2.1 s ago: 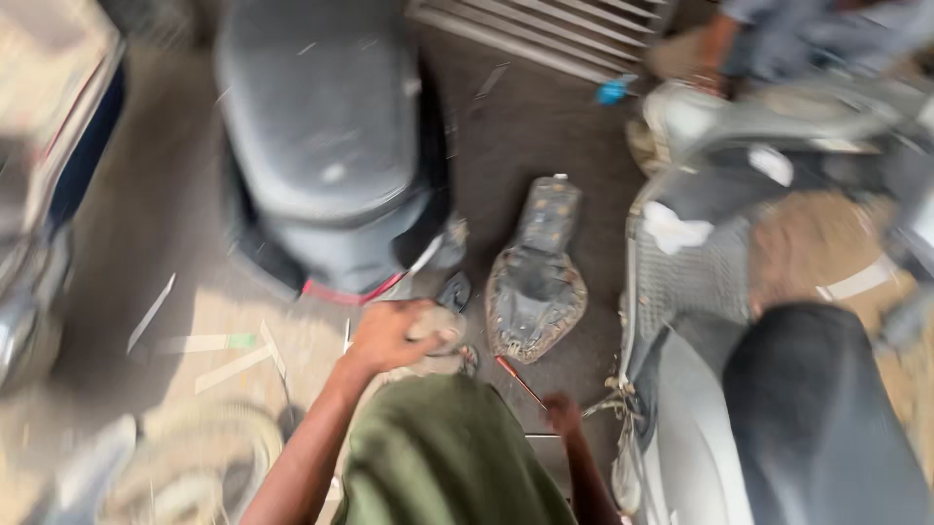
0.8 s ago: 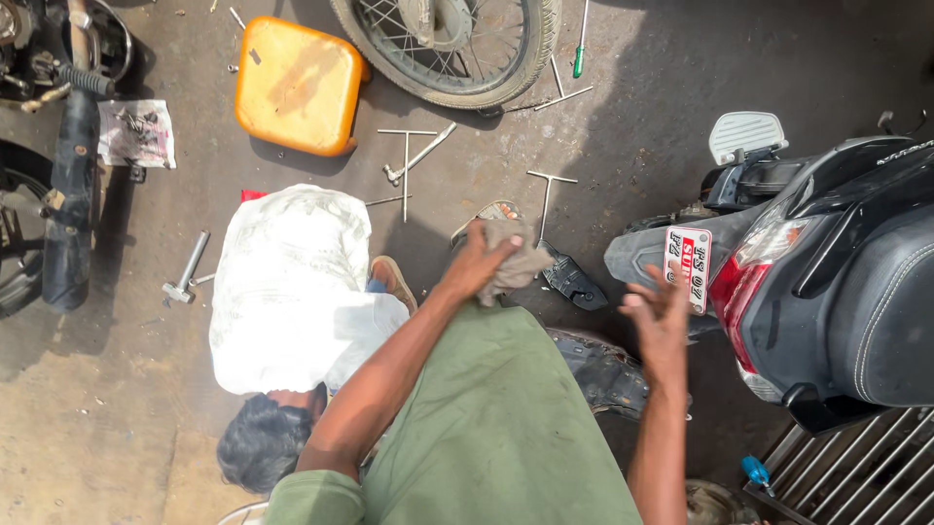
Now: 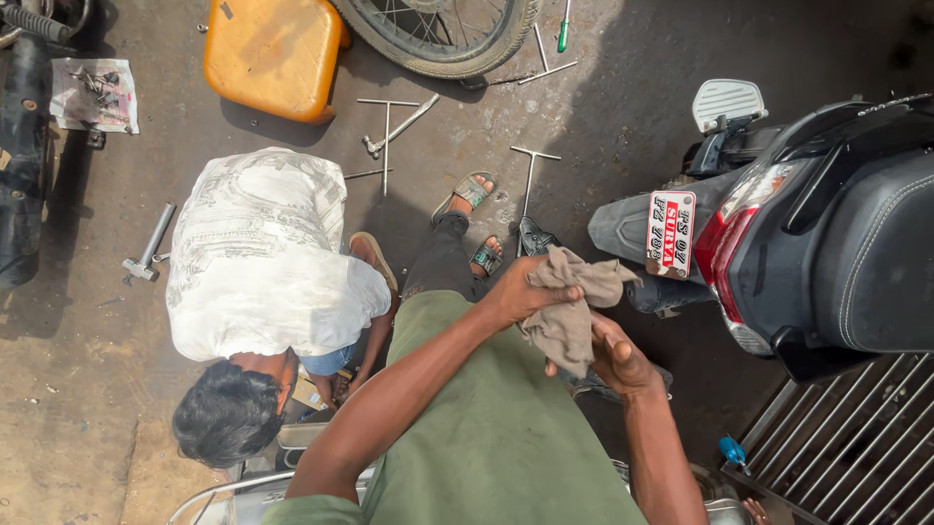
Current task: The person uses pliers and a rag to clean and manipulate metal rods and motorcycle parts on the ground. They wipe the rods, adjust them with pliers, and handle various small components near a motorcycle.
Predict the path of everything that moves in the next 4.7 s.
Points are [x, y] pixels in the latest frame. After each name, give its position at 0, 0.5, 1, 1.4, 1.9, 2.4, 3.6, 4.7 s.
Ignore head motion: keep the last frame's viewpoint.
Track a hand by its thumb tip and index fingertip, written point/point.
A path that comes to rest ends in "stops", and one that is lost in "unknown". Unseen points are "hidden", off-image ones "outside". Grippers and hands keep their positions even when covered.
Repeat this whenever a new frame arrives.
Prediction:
brownish-grey rag: [569, 303] [492, 256] [397, 163] [397, 159] [405, 126] outside [261, 111] outside
steel T-handle socket wrench: [387, 144] [387, 144] [387, 144] [390, 136] [367, 75] outside [205, 97] outside
left hand: [575, 296]/[577, 273] [490, 269]/[488, 226] [401, 172]/[382, 160] [400, 169]/[383, 158] [392, 123]/[398, 118] outside [215, 70]/[239, 95] outside
right hand: [631, 350]/[546, 318] [507, 248]/[496, 261] [427, 149]/[427, 153] [388, 158]/[385, 159] [405, 129]/[404, 136] [428, 101]/[427, 116] outside outside

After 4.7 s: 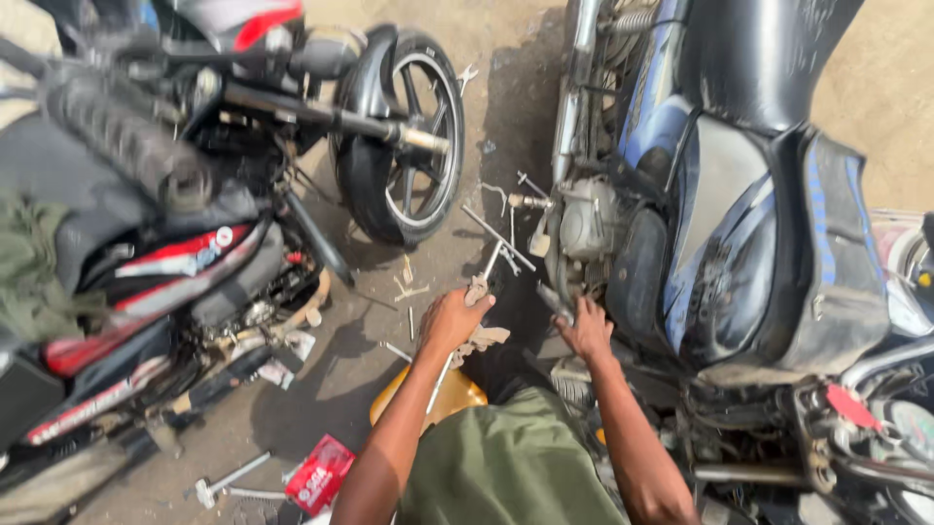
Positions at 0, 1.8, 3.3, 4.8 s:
brownish-grey rag: [482, 330] outside outside outside
steel T-handle socket wrench: [467, 318] outside outside outside
steel pliers: [466, 77] [466, 77] [466, 77] outside
left hand: [492, 300]/[478, 300] outside outside outside
right hand: [549, 317]/[578, 289] outside outside outside

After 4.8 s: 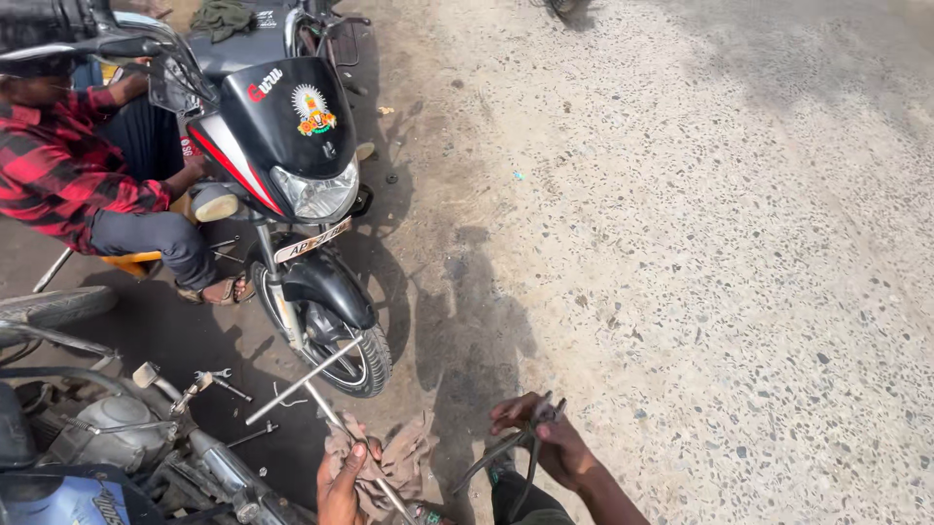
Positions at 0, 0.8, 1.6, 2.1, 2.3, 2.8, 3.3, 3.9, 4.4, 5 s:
brownish-grey rag: [394, 464] [526, 98] outside outside outside outside outside outside outside outside
steel T-handle socket wrench: [360, 449] [503, 84] outside outside outside outside outside outside outside outside
steel pliers: [525, 437] [584, 255] [560, 33] outside outside outside outside outside outside outside
left hand: [360, 443]/[362, 427] [492, 32]/[501, 39] outside outside outside outside outside outside outside outside
right hand: [538, 436]/[519, 431] [586, 294]/[557, 295] [569, 81]/[557, 105] [543, 20]/[533, 26] outside outside outside outside outside outside

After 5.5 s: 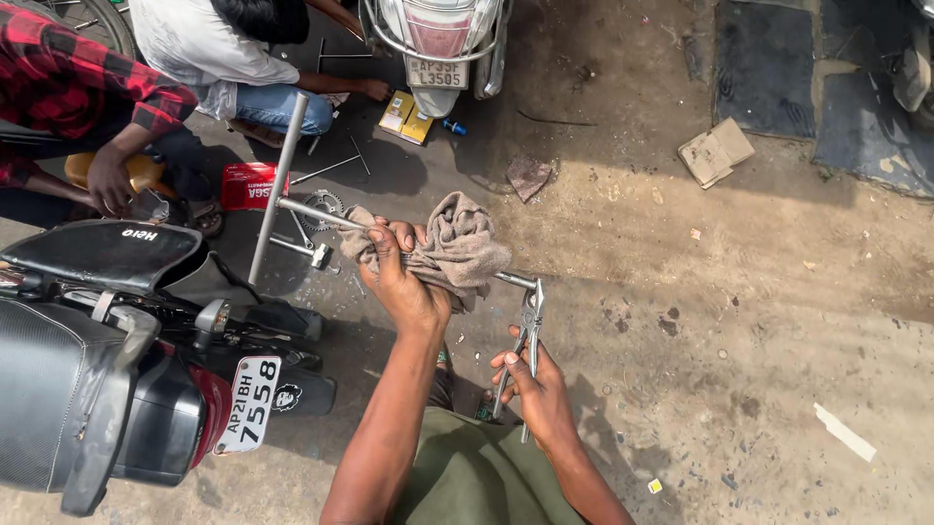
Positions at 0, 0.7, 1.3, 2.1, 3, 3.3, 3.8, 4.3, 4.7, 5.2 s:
brownish-grey rag: [455, 248] [338, 124] [322, 124] outside outside outside outside [135, 10] stops
steel T-handle socket wrench: [406, 242] [320, 133] [323, 144] outside [99, 1] [84, 0] [99, 27] [91, 38] [97, 42] [96, 47]
steel pliers: [527, 338] [449, 161] outside [349, 62] [324, 58] [296, 57] [284, 50] [277, 44] [278, 46] [284, 51]
left hand: [373, 232]/[386, 226] [268, 134]/[284, 133] [278, 146]/[281, 133] outside outside outside [42, 31]/[92, 31] [31, 49]/[77, 45] [44, 57]/[89, 47] [42, 65]/[87, 53]
right hand: [509, 355]/[511, 330] [440, 184]/[443, 189] [446, 16]/[447, 23] [364, 65]/[359, 85] [333, 63]/[326, 87] [302, 58]/[297, 83] [281, 62]/[277, 66] [272, 51]/[272, 61] [272, 60]/[274, 60] [278, 79]/[278, 70]

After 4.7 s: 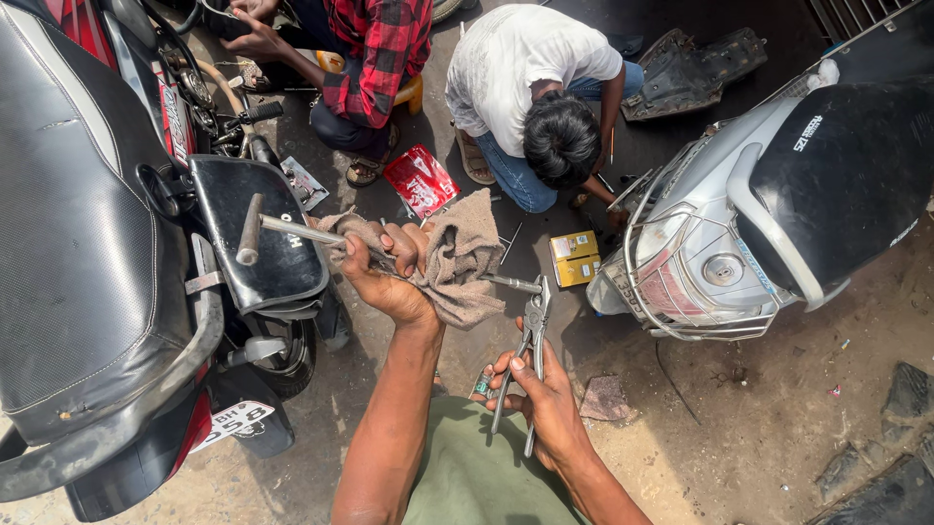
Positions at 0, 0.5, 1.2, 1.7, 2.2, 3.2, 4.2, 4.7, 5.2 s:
brownish-grey rag: [457, 262] [449, 264] [461, 243] [465, 63] outside outside outside outside outside
steel T-handle socket wrench: [397, 255] [391, 261] [531, 221] [548, 106] outside outside outside outside outside
steel pliers: [533, 335] [533, 328] [665, 257] [691, 108] outside outside outside outside outside
left hand: [343, 240]/[387, 248] [333, 245]/[379, 255] [401, 197]/[428, 179] [431, 13]/[466, 19] outside outside outside outside outside
right hand: [513, 359]/[518, 324] [501, 357]/[513, 322] [614, 274]/[617, 287] [635, 133]/[634, 145] outside outside outside outside outside

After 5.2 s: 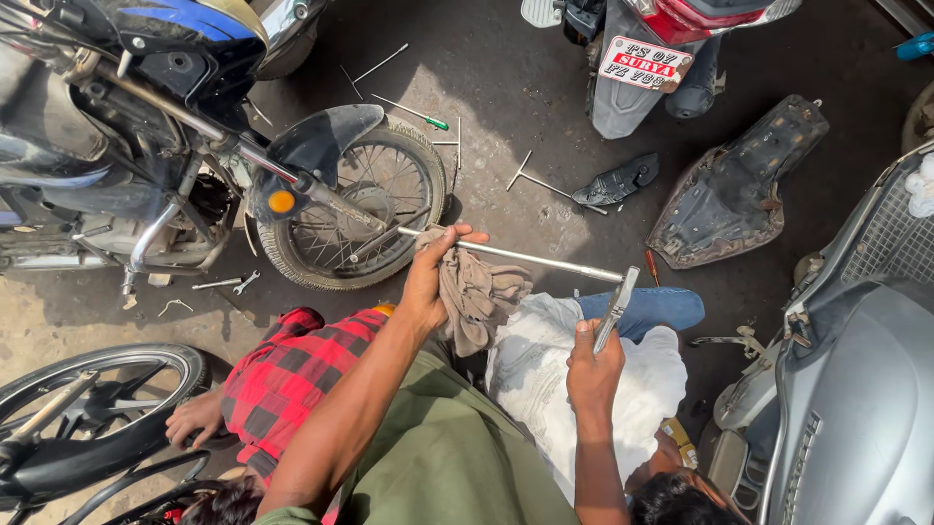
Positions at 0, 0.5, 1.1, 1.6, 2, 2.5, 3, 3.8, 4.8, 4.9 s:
brownish-grey rag: [477, 292] [472, 2] outside outside outside [481, 4] [506, 109] hidden [499, 4] [499, 4]
steel T-handle socket wrench: [511, 254] [481, 98] outside outside outside [450, 76] [499, 192] [512, 195] hidden hidden
steel pliers: [616, 309] [582, 132] [591, 136] [513, 96] outside [420, 108] [431, 146] [502, 170] [463, 87] [468, 81]
left hand: [448, 231]/[465, 231] outside/[476, 6] outside outside outside [467, 18]/[470, 28] [483, 147]/[489, 155] [468, 19]/[470, 22] [480, 109]/[477, 113] [480, 102]/[475, 106]
right hand: [582, 322]/[578, 330] [549, 140]/[547, 154] [579, 145]/[585, 159] [512, 71]/[489, 88] outside [420, 93]/[407, 90] [432, 129]/[423, 144] [510, 160]/[501, 165] [462, 72]/[471, 81] [467, 66]/[477, 79]

